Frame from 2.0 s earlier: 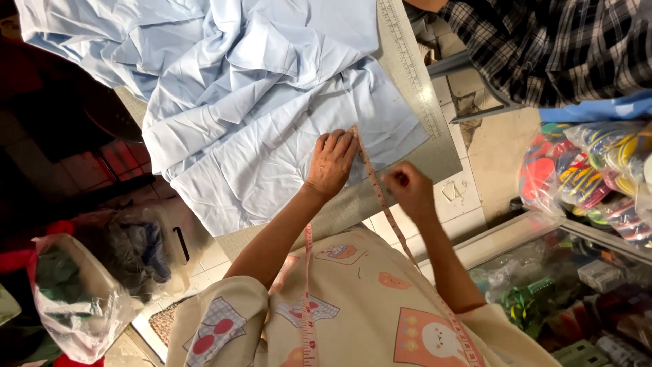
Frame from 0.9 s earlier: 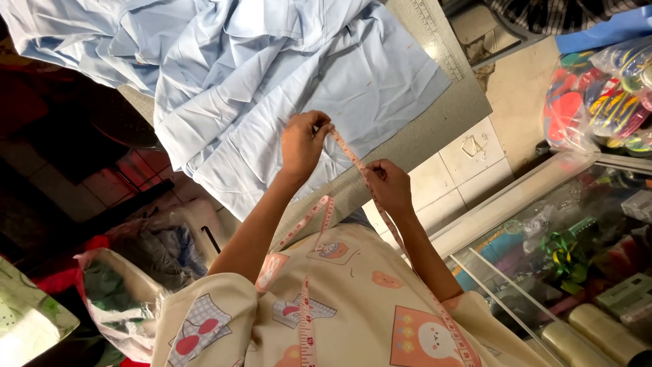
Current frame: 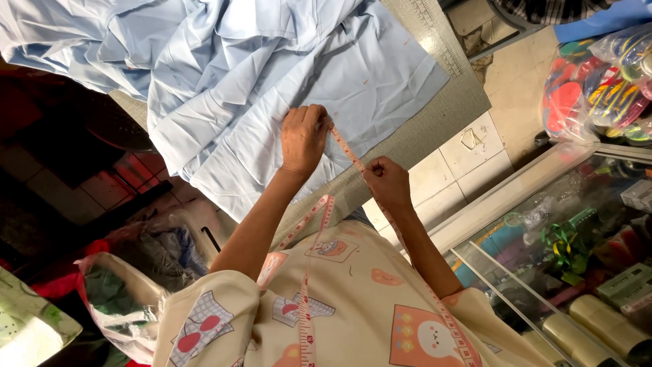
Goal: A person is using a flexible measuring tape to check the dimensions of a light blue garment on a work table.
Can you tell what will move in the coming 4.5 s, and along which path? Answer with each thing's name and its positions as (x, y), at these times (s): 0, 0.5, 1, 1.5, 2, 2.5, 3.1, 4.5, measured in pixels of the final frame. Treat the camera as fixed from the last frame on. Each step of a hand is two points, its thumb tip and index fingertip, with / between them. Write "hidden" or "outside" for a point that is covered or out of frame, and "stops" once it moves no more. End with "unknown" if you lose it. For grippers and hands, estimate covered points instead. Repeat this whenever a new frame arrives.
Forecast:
light blue garment: (255, 80) (255, 80) (255, 80) (255, 80) (255, 80) (255, 80) (243, 59) (251, 44)
pink measuring tape: (357, 163) (357, 162) (361, 167) (360, 167) (362, 169) (361, 166) (391, 140) (450, 27)
red tailor's chalk: hidden hidden (386, 135) (327, 114) hidden hidden hidden hidden
left hand: (328, 124)/(322, 118) (329, 122)/(326, 127) (334, 138)/(330, 122) (333, 141)/(330, 122) (330, 140)/(330, 126) (331, 142)/(330, 124) (325, 152)/(327, 126) (358, 87)/(354, 55)
right hand: (369, 173)/(368, 173) (368, 172)/(370, 174) (377, 133)/(384, 129) (324, 113)/(323, 112) (322, 111)/(325, 114) (370, 161)/(377, 157) (395, 154)/(393, 147) outside

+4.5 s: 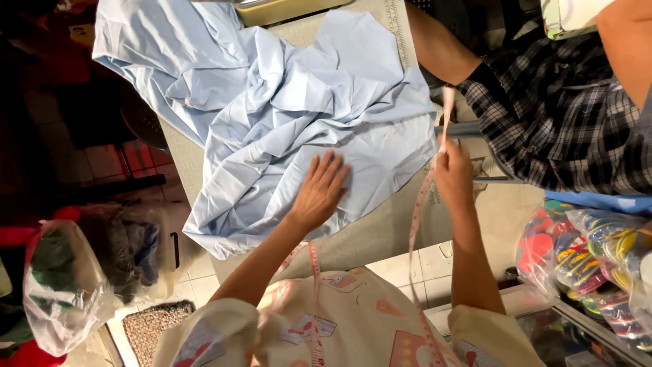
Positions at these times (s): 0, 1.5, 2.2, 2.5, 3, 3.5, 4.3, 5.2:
light blue garment: (280, 117) (288, 131) stops
pink measuring tape: (432, 171) (381, 209) (383, 210) (387, 219) (384, 216) (384, 214) (384, 214) (347, 229)
red tailor's chalk: hidden hidden hidden (409, 213) (369, 172) (352, 170) (394, 200) hidden
left hand: (347, 187)/(350, 165) (358, 205)/(371, 195) (356, 204)/(369, 192) (357, 204)/(368, 192) (364, 201)/(366, 190) (361, 202)/(367, 189) (358, 206)/(366, 189) (317, 232)/(325, 228)
right hand: (441, 153)/(441, 137) (389, 213)/(389, 212) (389, 213)/(390, 213) (398, 210)/(402, 207) (365, 173)/(364, 168) (350, 170)/(349, 168) (391, 188)/(390, 188) (353, 236)/(352, 235)

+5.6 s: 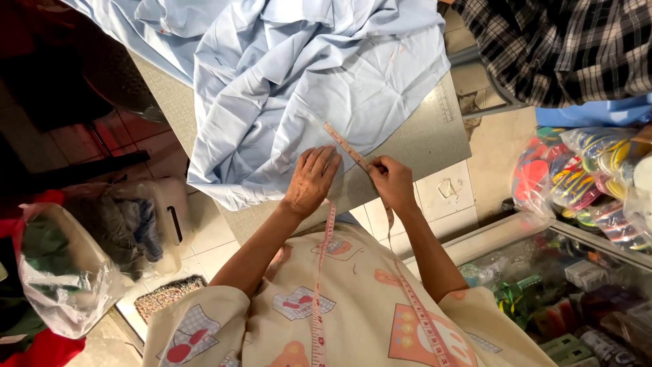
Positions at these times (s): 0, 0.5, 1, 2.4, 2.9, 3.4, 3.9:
light blue garment: (283, 66) (283, 66) (283, 66) (283, 66) (283, 66) (278, 47) (258, 53)
pink measuring tape: (361, 161) (362, 163) (362, 164) (356, 158) (360, 160) (378, 161) (321, 92)
red tailor's chalk: hidden hidden hidden (343, 102) (376, 170) (400, 169) hidden
left hand: (332, 164)/(338, 156) (329, 158)/(344, 144) (329, 160)/(342, 143) (331, 159)/(337, 145) (330, 157)/(339, 144) (262, 36)/(266, 33) (69, 62)/(49, 53)
right hand: (369, 167)/(371, 167) (369, 166)/(371, 165) (370, 166)/(371, 165) (339, 104)/(339, 102) (368, 174)/(372, 167) (389, 173)/(387, 169) (327, 127)/(308, 102)

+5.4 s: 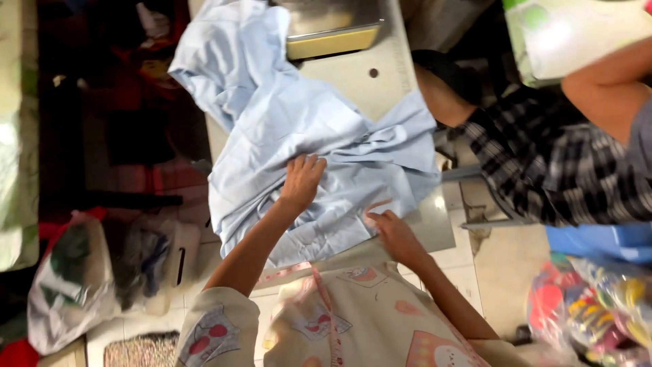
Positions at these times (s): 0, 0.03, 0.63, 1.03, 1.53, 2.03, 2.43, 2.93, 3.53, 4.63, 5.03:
light blue garment: (295, 138) (295, 136) (300, 138) (292, 137) (298, 141) (299, 142) (306, 145) (305, 152) stops
pink measuring tape: (373, 208) (370, 207) (363, 221) (386, 170) (385, 183) (398, 177) (415, 207) (365, 228) (377, 235) (378, 239) (384, 245)
red tailor's chalk: hidden hidden hidden hidden hidden (388, 148) (427, 216) hidden hidden hidden hidden
left hand: (316, 173)/(321, 161) (319, 174)/(324, 158) (317, 142)/(318, 119) (297, 204)/(297, 198) (302, 215)/(277, 181) (309, 222)/(280, 197) (325, 228)/(302, 196) (361, 209)/(363, 207) (360, 200)/(359, 194) (371, 223)/(364, 209) (369, 222)/(364, 208)
right hand: (380, 231)/(368, 216) (377, 232)/(363, 216) (390, 245)/(367, 225) (390, 174)/(385, 165) (358, 149)/(351, 135) (385, 152)/(376, 136) (415, 216)/(414, 212) (371, 239)/(372, 235) (384, 246)/(386, 245) (387, 251)/(387, 250) (399, 252)/(400, 250)

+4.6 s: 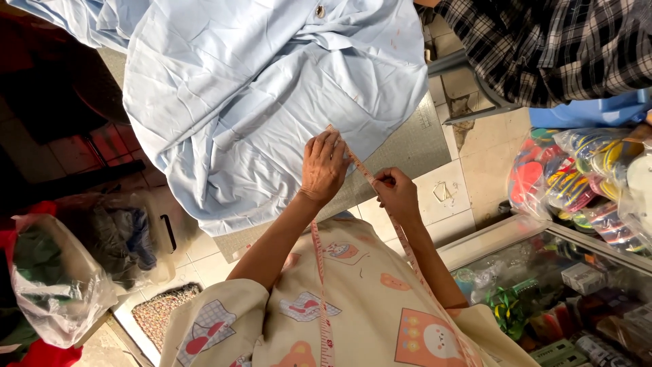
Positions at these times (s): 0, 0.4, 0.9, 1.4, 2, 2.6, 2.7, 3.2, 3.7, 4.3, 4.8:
pink measuring tape: (365, 172) (372, 178) (369, 172) (366, 169) (367, 169) (355, 180) (339, 184) (325, 197) (325, 196) (323, 197) (321, 200)
red tailor's chalk: hidden hidden (346, 115) (364, 131) (385, 151) hidden hidden hidden hidden hidden (335, 178)
left hand: (354, 156)/(343, 143) (352, 156)/(343, 142) (350, 154)/(342, 138) (345, 151)/(343, 138) (349, 150)/(344, 139) (321, 167)/(320, 164) (321, 171)/(325, 175) (300, 160)/(298, 158) (300, 159)/(294, 157) (299, 161)/(293, 167) (306, 184)/(294, 163)
right hand: (377, 184)/(377, 182) (390, 182)/(390, 178) (342, 116)/(340, 114) (330, 118)/(328, 119) (378, 137)/(378, 140) (356, 188)/(358, 186) (343, 198)/(345, 194) (334, 208)/(336, 207) (332, 206)/(336, 205) (333, 206)/(337, 205) (326, 175)/(329, 169)

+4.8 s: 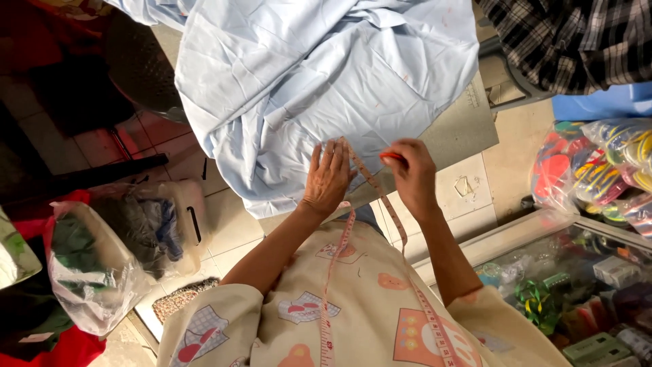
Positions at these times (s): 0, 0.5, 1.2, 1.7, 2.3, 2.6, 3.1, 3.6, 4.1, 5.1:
light blue garment: (304, 73) (304, 73) (304, 73) (293, 56) (284, 55) (291, 52) (290, 47) (301, 52) (313, 47) (313, 47)
pink measuring tape: (372, 181) (371, 179) (370, 182) (376, 157) (423, 88) (428, 62) (414, 72) (429, 38) (447, 64) (384, 126)
red tailor's chalk: (391, 156) hidden hidden hidden (442, 97) (434, 47) (415, 16) outside (454, 45) hidden
left hand: (356, 166)/(346, 144) (355, 164)/(346, 144) (352, 166)/(348, 153) (349, 172)/(346, 146) (404, 114)/(402, 71) (388, 70)/(390, 56) (316, 123)/(288, 95) (312, 164)/(271, 151) (346, 112)/(344, 100) (375, 145)/(370, 134)
right hand: (383, 153)/(385, 148) (340, 135)/(342, 134) (391, 157)/(396, 156) (385, 178)/(386, 171) (428, 99)/(428, 89) (419, 50)/(416, 33) (378, 23)/(365, 10) outside (436, 49)/(431, 42) (396, 131)/(396, 132)

